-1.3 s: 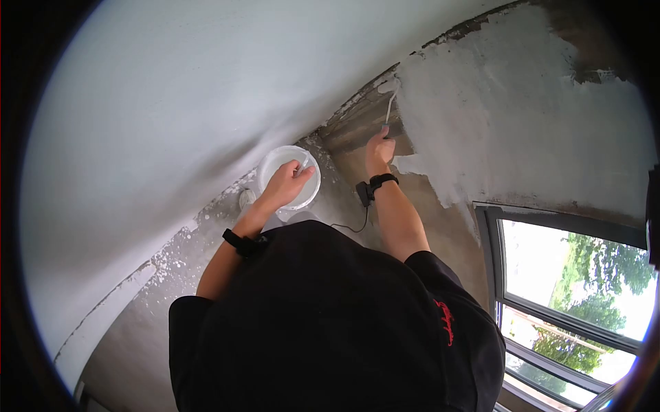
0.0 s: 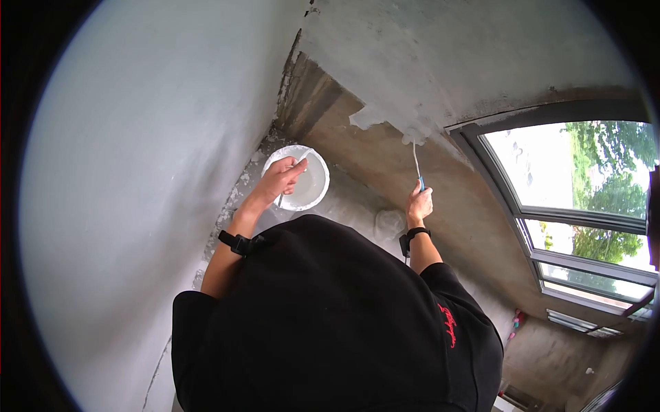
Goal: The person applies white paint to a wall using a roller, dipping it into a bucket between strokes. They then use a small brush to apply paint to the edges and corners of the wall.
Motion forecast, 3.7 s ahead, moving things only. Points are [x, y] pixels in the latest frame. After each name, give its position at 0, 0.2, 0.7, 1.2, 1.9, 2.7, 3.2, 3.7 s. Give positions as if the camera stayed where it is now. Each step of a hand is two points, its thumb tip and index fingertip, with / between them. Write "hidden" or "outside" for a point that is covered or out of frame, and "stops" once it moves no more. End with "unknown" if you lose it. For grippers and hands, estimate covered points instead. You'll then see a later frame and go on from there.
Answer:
white paint bucket: [296, 177] [280, 175] [238, 189] [239, 180] [308, 166] [236, 207] [210, 232] [238, 205]
small paint roller with blue handle: [417, 164] [393, 147] [321, 90] [334, 95] [442, 180] [352, 126] [300, 81] [365, 121]
left hand: [304, 162]/[301, 174] [295, 163]/[293, 174] [259, 173]/[252, 185] [262, 168]/[254, 181] [315, 153]/[302, 167] [254, 196]/[245, 210] [226, 225]/[223, 231] [254, 199]/[247, 211]
right hand: [419, 181]/[423, 191] [396, 165]/[402, 176] [327, 107]/[337, 119] [341, 115]/[350, 126] [442, 200]/[446, 209] [358, 138]/[367, 149] [308, 97]/[317, 111] [372, 140]/[380, 152]

